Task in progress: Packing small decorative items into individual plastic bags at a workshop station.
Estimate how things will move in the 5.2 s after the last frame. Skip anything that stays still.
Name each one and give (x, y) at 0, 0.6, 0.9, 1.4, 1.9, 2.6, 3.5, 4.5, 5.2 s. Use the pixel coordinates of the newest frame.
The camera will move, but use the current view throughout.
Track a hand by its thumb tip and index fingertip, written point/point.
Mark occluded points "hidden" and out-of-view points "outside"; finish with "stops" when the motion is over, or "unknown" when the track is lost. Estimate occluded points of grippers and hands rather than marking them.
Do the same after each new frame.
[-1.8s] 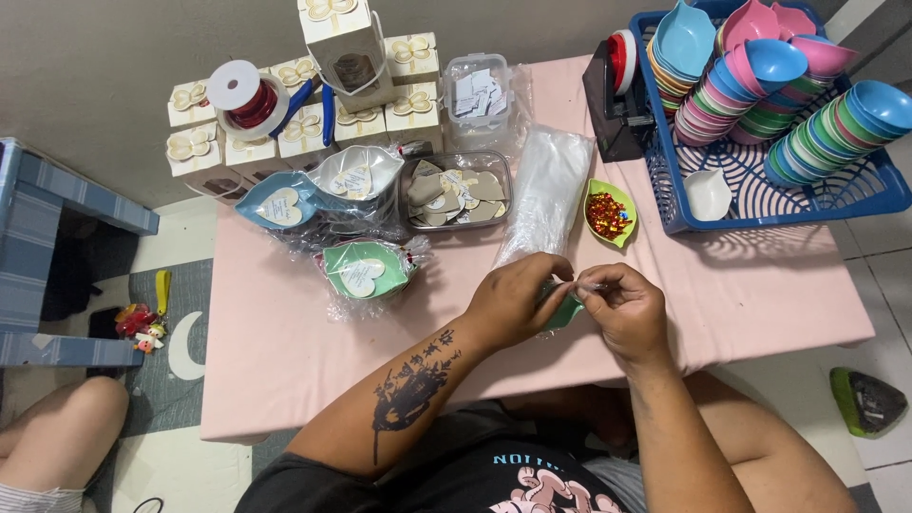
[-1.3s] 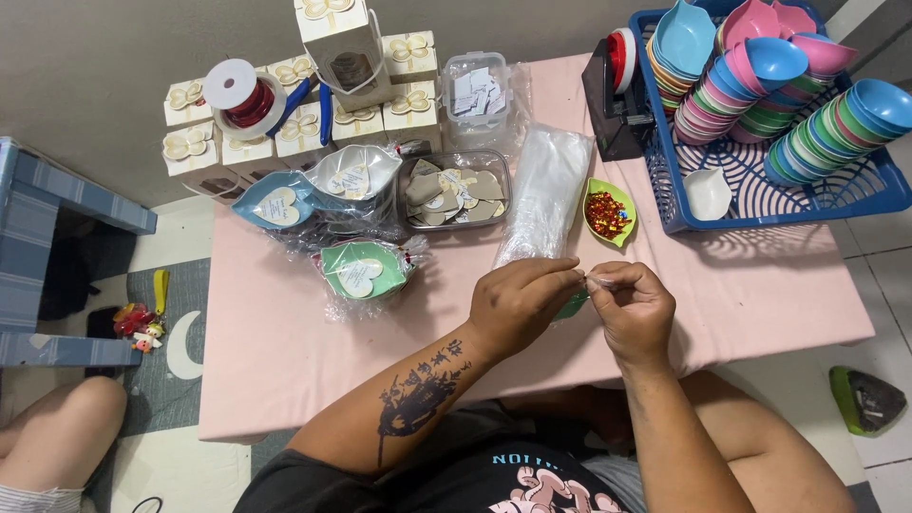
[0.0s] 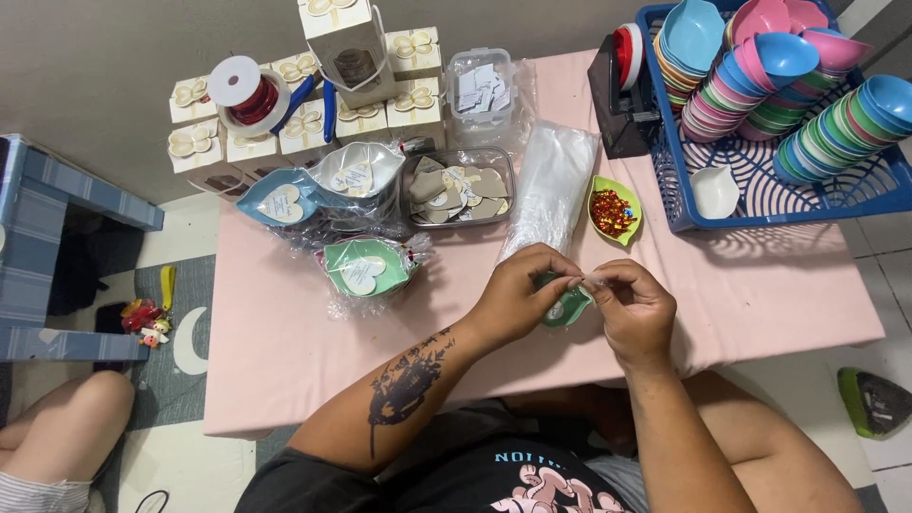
green leaf-shaped dish in clear bag: (564, 305) (555, 310) (565, 308) (570, 302) (568, 307) (562, 312) (576, 301) (464, 280) (384, 263)
left hand: (574, 281)/(578, 274) (574, 281)/(576, 274) (576, 285)/(580, 277) (575, 280)/(582, 276) (574, 280)/(581, 281) (573, 286)/(579, 279) (593, 329)/(590, 264) (472, 301)/(478, 256) (410, 286)/(404, 244)
right hand: (584, 278)/(596, 278) (583, 283)/(590, 270) (586, 280)/(595, 271) (590, 289)/(598, 284) (590, 286)/(597, 288) (592, 284)/(597, 286) (607, 269)/(601, 274) (627, 280)/(606, 265) (605, 279)/(590, 276)

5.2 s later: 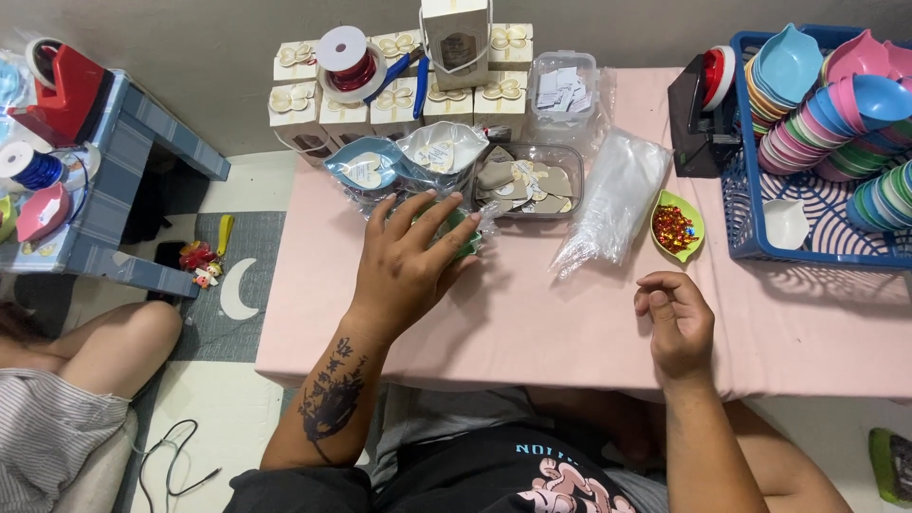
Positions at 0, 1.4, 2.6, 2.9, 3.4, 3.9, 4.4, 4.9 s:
green leaf-shaped dish in clear bag: (450, 235) (425, 224) stops
clear plastic bag: hidden (613, 211) (591, 266) (613, 268) (626, 259) (624, 256) (628, 255) (618, 260)
white leaf-shaped dish: (785, 224) (785, 224) (785, 224) (785, 224) (785, 224) (777, 221) (789, 215) (763, 249)
left hand: (475, 259)/(478, 218) (557, 272)/(566, 254) (572, 274)/(567, 268) (608, 306)/(598, 274) (641, 280)/(637, 281) (632, 273)/(635, 252) (633, 265)/(636, 258) (620, 252)/(621, 249)
right hand: (660, 286)/(644, 282) (630, 289)/(625, 286) (634, 274)/(608, 240) (632, 287)/(653, 257) (728, 256)/(734, 241) (793, 204)/(789, 177) (834, 190)/(835, 189) (843, 257)/(838, 249)

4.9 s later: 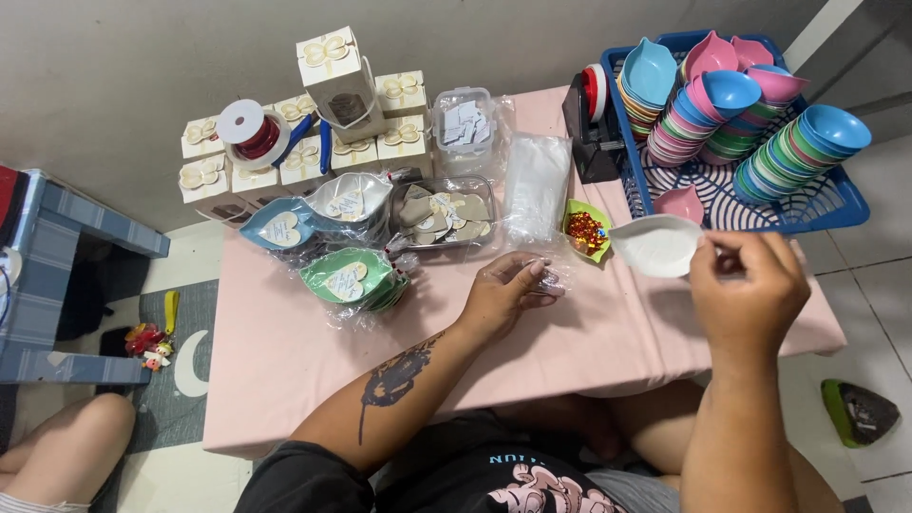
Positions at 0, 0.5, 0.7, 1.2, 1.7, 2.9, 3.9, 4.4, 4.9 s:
clear plastic bag: (542, 275) (534, 277) (539, 279) (537, 279) (553, 279) (560, 282) (548, 290) (531, 304) (513, 355)
white leaf-shaped dish: (657, 245) (625, 286) (622, 284) (576, 285) (554, 272) (551, 278) (532, 285) (511, 288) (515, 334)
left hand: (540, 268)/(542, 265) (541, 268)/(541, 268) (547, 275)/(551, 274) (562, 288)/(560, 265) (569, 296)/(560, 286) (531, 269)/(538, 252) (522, 264)/(531, 250) (509, 263)/(526, 253) (529, 317)/(558, 316)
right hand: (720, 242)/(714, 236) (684, 285)/(677, 279) (678, 283)/(672, 276) (623, 281)/(625, 285) (607, 287)/(589, 280) (602, 283)/(599, 282) (596, 293)/(580, 299) (586, 219)/(579, 217) (484, 220)/(481, 202)

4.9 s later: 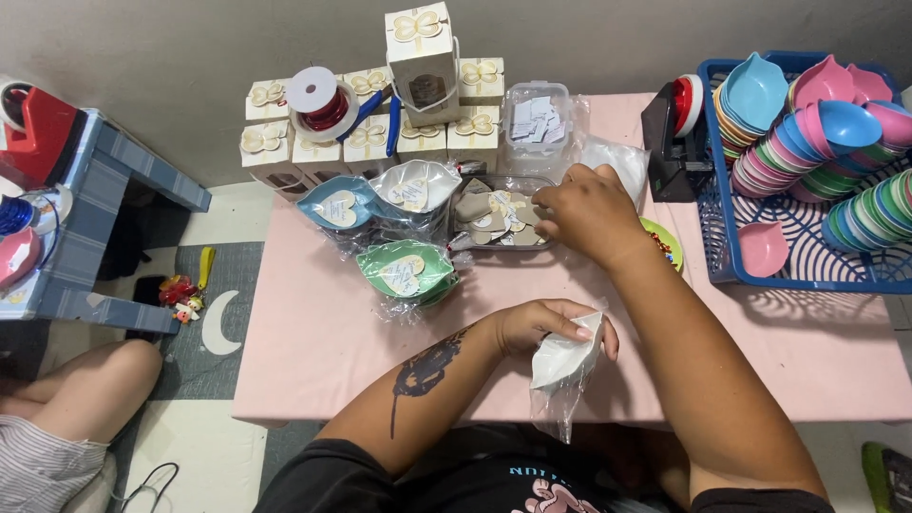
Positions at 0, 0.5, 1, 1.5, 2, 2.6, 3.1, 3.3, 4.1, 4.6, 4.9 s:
clear plastic bag: (563, 376) (565, 381) (590, 365) (613, 292) (622, 306) (624, 314) (619, 330) (614, 331) stops
white leaf-shaped dish: (566, 353) (569, 357) (582, 342) (588, 286) (604, 302) (613, 311) (598, 329) (594, 330) stops
heart-shaped paper tag: hidden hidden (587, 206) (702, 306) (647, 316) (608, 314) (597, 327) hidden hidden hidden hidden
left hand: (587, 339)/(616, 343) (596, 348)/(615, 353) (598, 322)/(630, 319) (568, 263)/(587, 265) (591, 289)/(598, 264) (587, 297)/(594, 261) (609, 356)/(621, 291) (613, 359)/(616, 291) (605, 356)/(604, 311) (595, 352)/(607, 318) (596, 350)/(600, 321)
right hand: (543, 226)/(543, 206) (545, 209)/(543, 205) (597, 205)/(601, 199) (714, 311)/(735, 314) (675, 314)/(684, 307) (675, 315)/(664, 325) (639, 330)/(641, 341) (628, 330)/(628, 338) (614, 339)/(636, 293) (633, 320)/(634, 320) (652, 324)/(652, 316)

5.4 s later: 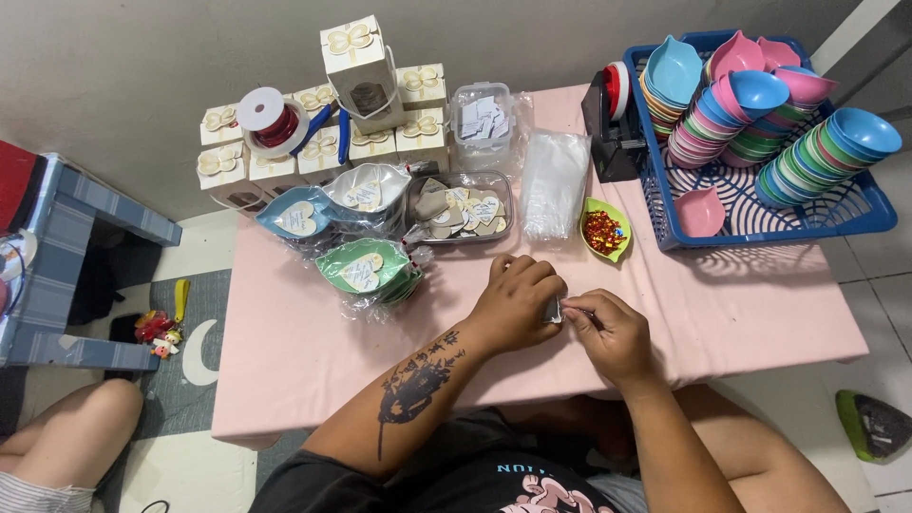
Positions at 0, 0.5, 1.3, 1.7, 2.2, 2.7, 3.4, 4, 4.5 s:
clear plastic bag: (559, 309) (565, 308) (561, 314) (560, 313) (558, 309) (562, 319) (562, 321) (572, 303) (584, 300)
white leaf-shaped dish: (551, 309) (547, 309) (555, 314) (555, 313) (554, 309) (559, 319) (559, 321) (567, 303) (580, 300)
left hand: (555, 323)/(556, 299) (557, 324)/(555, 301) (555, 324)/(559, 298) (557, 321)/(559, 294) (553, 318)/(554, 294) (558, 314)/(554, 307) (562, 323)/(557, 302) (569, 301)/(569, 286) (576, 305)/(589, 279)
right hand: (563, 307)/(562, 303) (562, 332)/(583, 279) (581, 307)/(570, 310) (571, 309)/(572, 301) (572, 298)/(573, 292) (573, 314)/(571, 308) (574, 310)/(574, 309) (586, 298)/(583, 295) (600, 290)/(590, 296)

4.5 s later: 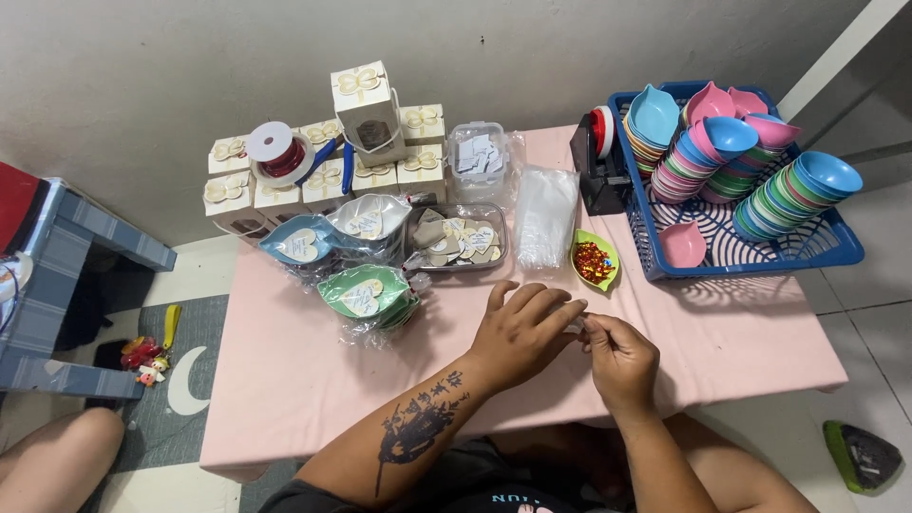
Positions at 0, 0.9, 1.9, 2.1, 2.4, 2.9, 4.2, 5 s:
clear plastic bag: (576, 326) (555, 327) (548, 325) (551, 333) (549, 330) (553, 335) (552, 347) (551, 343)
white leaf-shaped dish: (571, 326) (549, 327) (543, 323) (545, 333) (543, 330) (544, 335) (542, 354) (542, 350)
left hand: (568, 331)/(580, 305) (567, 346)/(569, 307) (564, 342)/(569, 304) (562, 352)/(563, 320) (557, 347)/(555, 319) (560, 346)/(556, 325) (560, 340)/(557, 339) (558, 332)/(556, 332)
right hand: (590, 316)/(581, 322) (577, 329)/(575, 324) (566, 334)/(565, 332) (568, 331)/(566, 331) (562, 326)/(561, 322) (567, 323)/(562, 328) (585, 262)/(584, 255) (601, 255)/(599, 250)

